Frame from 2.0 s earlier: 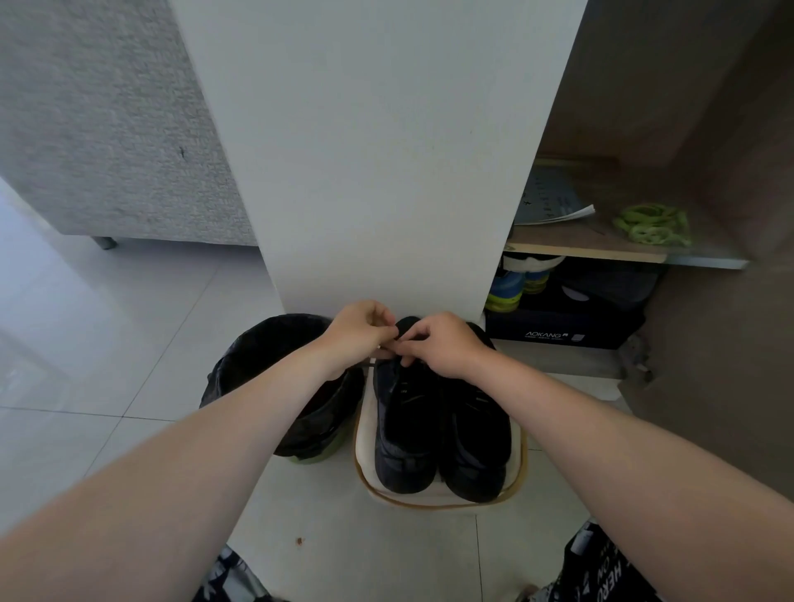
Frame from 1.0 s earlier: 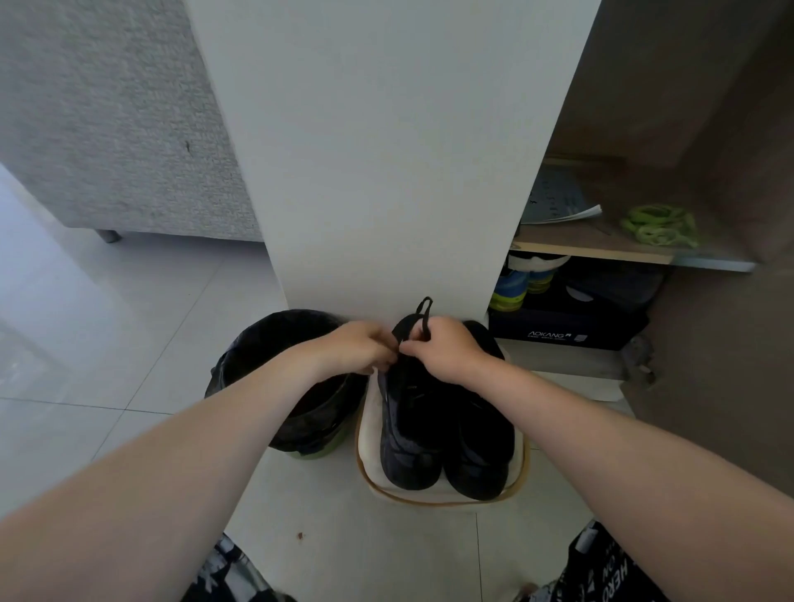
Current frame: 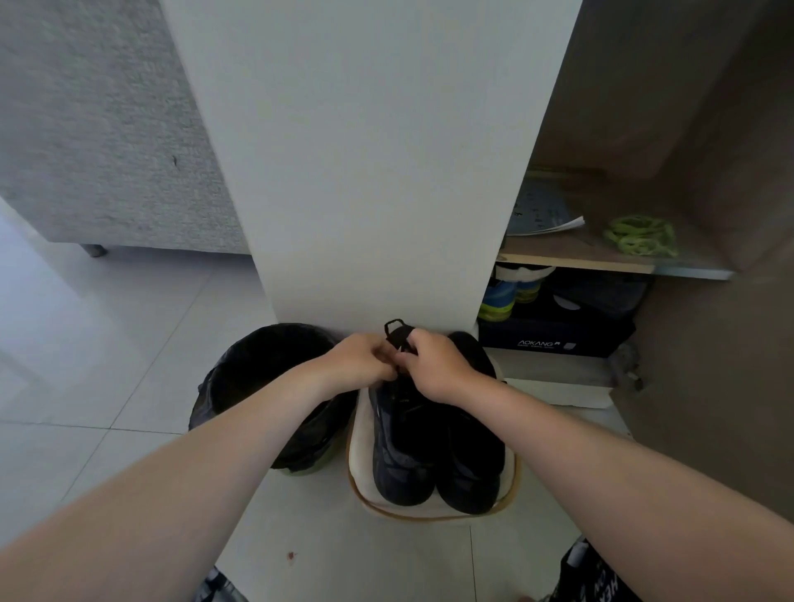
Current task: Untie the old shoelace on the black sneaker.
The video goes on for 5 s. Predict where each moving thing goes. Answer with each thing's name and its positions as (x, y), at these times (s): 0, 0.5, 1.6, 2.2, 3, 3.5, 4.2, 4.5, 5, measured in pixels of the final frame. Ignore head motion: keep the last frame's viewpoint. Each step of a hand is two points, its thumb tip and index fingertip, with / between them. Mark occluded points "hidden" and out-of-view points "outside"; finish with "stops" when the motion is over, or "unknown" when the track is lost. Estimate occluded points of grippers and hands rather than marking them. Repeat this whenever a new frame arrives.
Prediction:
black shoelace: (397, 343) (381, 359) (384, 377) (410, 361) (415, 377) (418, 369) (411, 353) (417, 351) (420, 336)
left hand: (387, 377)/(397, 369) (383, 376)/(374, 377) (355, 356)/(363, 370) (402, 354)/(402, 356) (412, 377)/(413, 373) (419, 380)/(411, 367) (407, 339)/(403, 351) (429, 369)/(421, 356) (411, 320)/(415, 346)
right hand: (394, 351)/(409, 359) (380, 381)/(395, 345) (389, 376)/(406, 376) (425, 351)/(409, 344) (420, 373)/(421, 380) (422, 355)/(429, 361) (415, 370)/(412, 346) (418, 351)/(434, 367) (419, 357)/(420, 350)

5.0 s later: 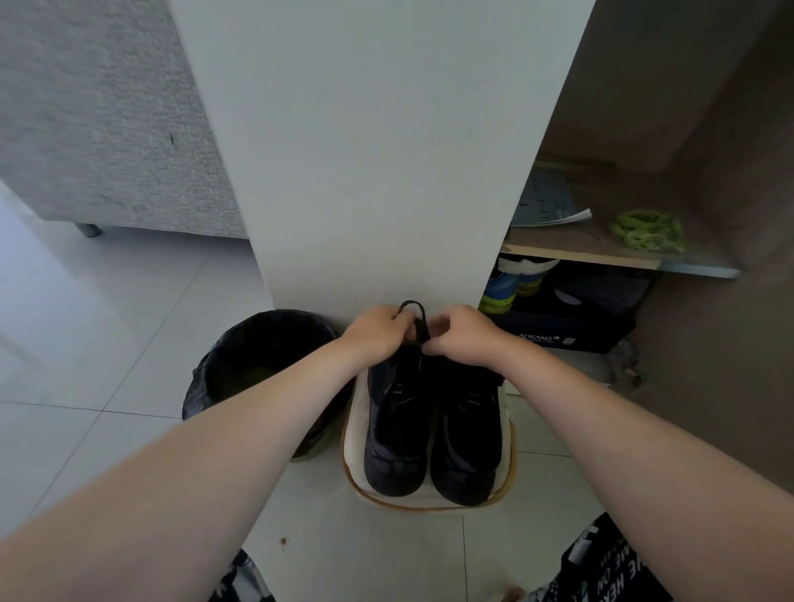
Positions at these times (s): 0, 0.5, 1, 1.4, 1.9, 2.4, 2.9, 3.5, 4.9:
black shoelace: (419, 326) (422, 318) (411, 331) (420, 335) (429, 330) (421, 337) (437, 325) (388, 359) (399, 318)
left hand: (411, 309)/(414, 336) (432, 359)/(425, 347) (401, 280)/(413, 290) (428, 371)/(415, 336) (425, 334)/(421, 333) (418, 331)/(427, 292) (422, 346)/(426, 335) (380, 368)/(377, 358) (402, 364)/(400, 362)
right hand: (418, 347)/(419, 341) (443, 279)/(434, 289) (425, 354)/(422, 360) (428, 315)/(437, 323) (440, 326)/(445, 343) (421, 344)/(434, 355) (444, 306)/(450, 321) (395, 359)/(403, 365) (429, 307)/(423, 307)

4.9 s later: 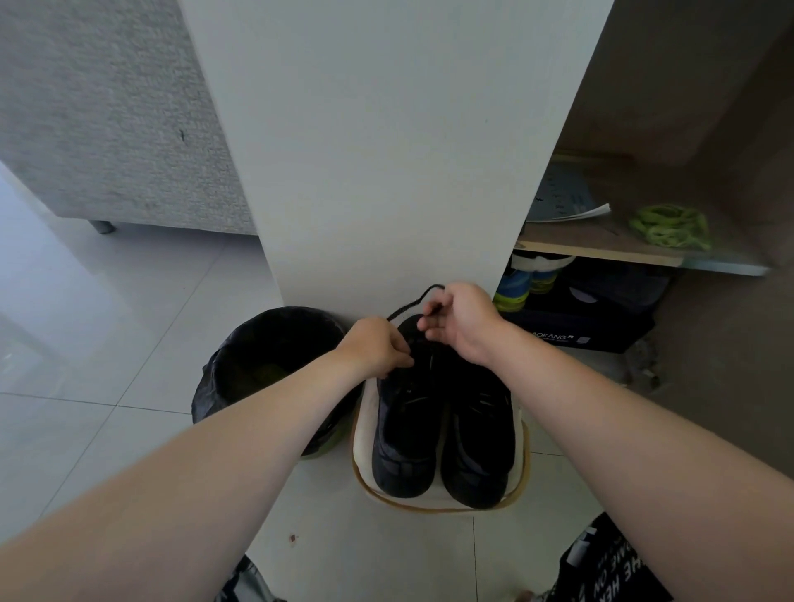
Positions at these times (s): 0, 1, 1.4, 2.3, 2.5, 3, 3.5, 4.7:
black shoelace: (409, 317) (405, 348) (410, 347) (408, 337) (401, 340) (391, 348) (398, 335) (399, 313)
left hand: (413, 363)/(411, 361) (402, 358)/(403, 361) (396, 339)/(399, 338) (399, 330)/(398, 336) (396, 311)/(396, 317) (387, 370)/(376, 376) (395, 367)/(408, 353) (398, 287)/(400, 295)
right hand: (440, 305)/(435, 305) (409, 342)/(408, 346) (407, 368)/(412, 351) (398, 358)/(412, 343) (391, 392)/(406, 346) (404, 394)/(405, 344) (401, 347)/(418, 351) (394, 355)/(401, 353)

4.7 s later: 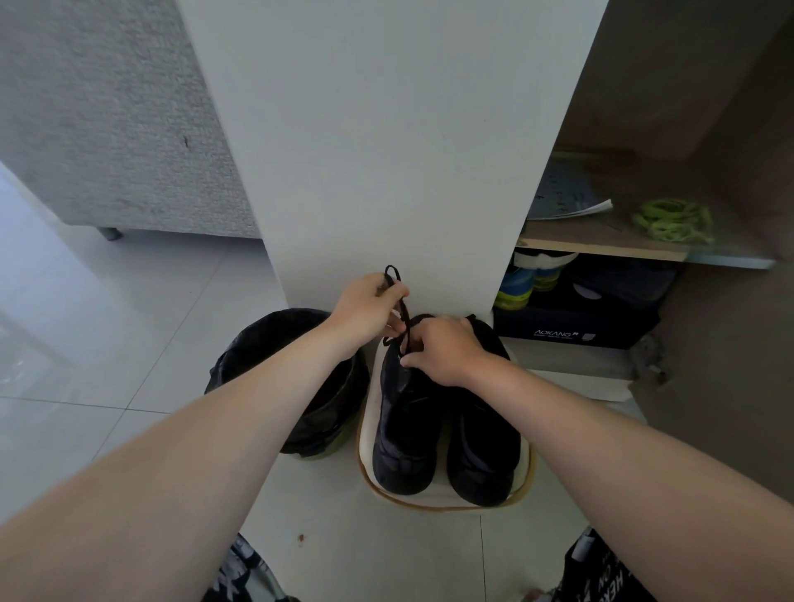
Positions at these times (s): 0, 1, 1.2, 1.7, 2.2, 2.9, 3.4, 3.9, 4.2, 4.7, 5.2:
black shoelace: (402, 313) (401, 343) (399, 343) (395, 349) (401, 344) (395, 342) (425, 356) (426, 351) (422, 351) (400, 350) (421, 346)
left hand: (401, 287)/(403, 295) (398, 340)/(392, 343) (390, 328)/(390, 332) (380, 348)/(383, 352) (391, 339)/(394, 343) (348, 333)/(354, 303) (413, 349)/(407, 359) (420, 352)/(426, 341) (406, 329)/(408, 332) (363, 336)/(370, 308) (410, 330)/(410, 327)
right hand: (398, 355)/(405, 353) (400, 374)/(401, 350) (402, 375)/(403, 352) (403, 374)/(404, 343) (415, 373)/(404, 341) (454, 349)/(438, 343) (436, 351)/(429, 354) (435, 345)/(437, 343) (433, 344)/(435, 350) (432, 346)/(441, 355) (424, 348)/(430, 348)

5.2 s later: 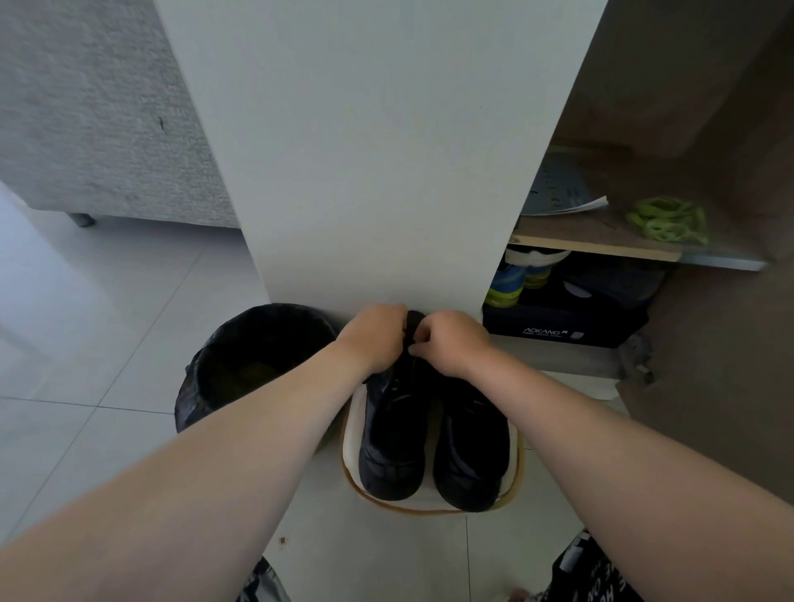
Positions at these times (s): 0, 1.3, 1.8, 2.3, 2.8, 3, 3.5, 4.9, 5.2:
black shoelace: (408, 345) (405, 310) (405, 292) (395, 280) (389, 290) (386, 287) (393, 298) (426, 344) (433, 350)
left hand: (397, 328)/(397, 325) (382, 321)/(384, 323) (407, 292)/(409, 299) (370, 300)/(379, 306) (352, 265)/(376, 265) (347, 303)/(353, 295) (400, 296)/(378, 310) (401, 334)/(412, 342) (430, 361)/(413, 375)
right hand: (411, 347)/(418, 347) (408, 291)/(419, 313) (412, 279)/(411, 293) (420, 272)/(410, 293) (402, 321)/(408, 339) (416, 306)/(413, 326) (400, 299)/(408, 320) (437, 346)/(439, 348) (438, 346)/(431, 344)

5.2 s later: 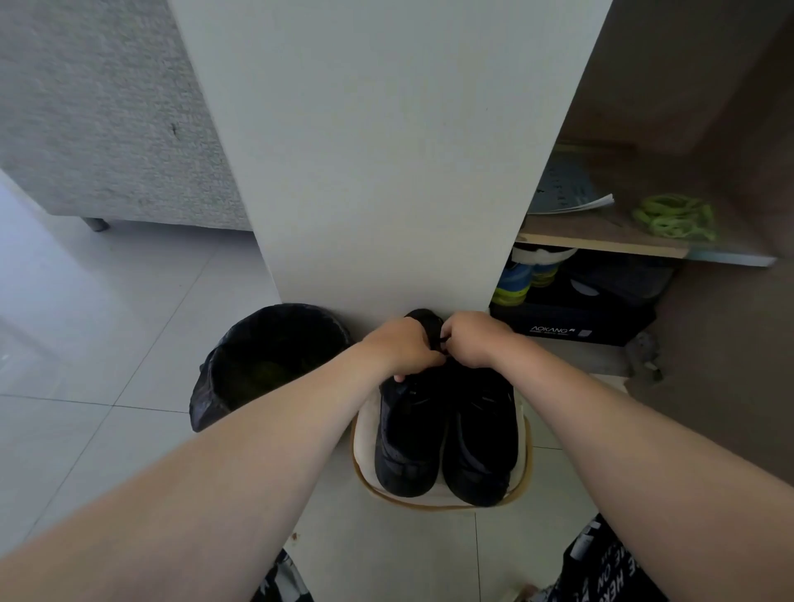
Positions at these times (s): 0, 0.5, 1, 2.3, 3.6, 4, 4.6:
black shoelace: (442, 348) (431, 351) (432, 350) (402, 335) (410, 332) (414, 316) (406, 337)
left hand: (439, 358)/(422, 372) (435, 353)/(426, 364) (426, 357)/(424, 357) (394, 320)/(404, 317) (400, 337)/(391, 347) (399, 348)/(404, 350) (404, 346)/(403, 345)
right hand: (447, 344)/(439, 342) (433, 335)/(443, 349) (441, 344)/(449, 351) (403, 341)/(402, 341) (416, 335)/(411, 339) (421, 306)/(411, 304) (411, 342)/(409, 344)

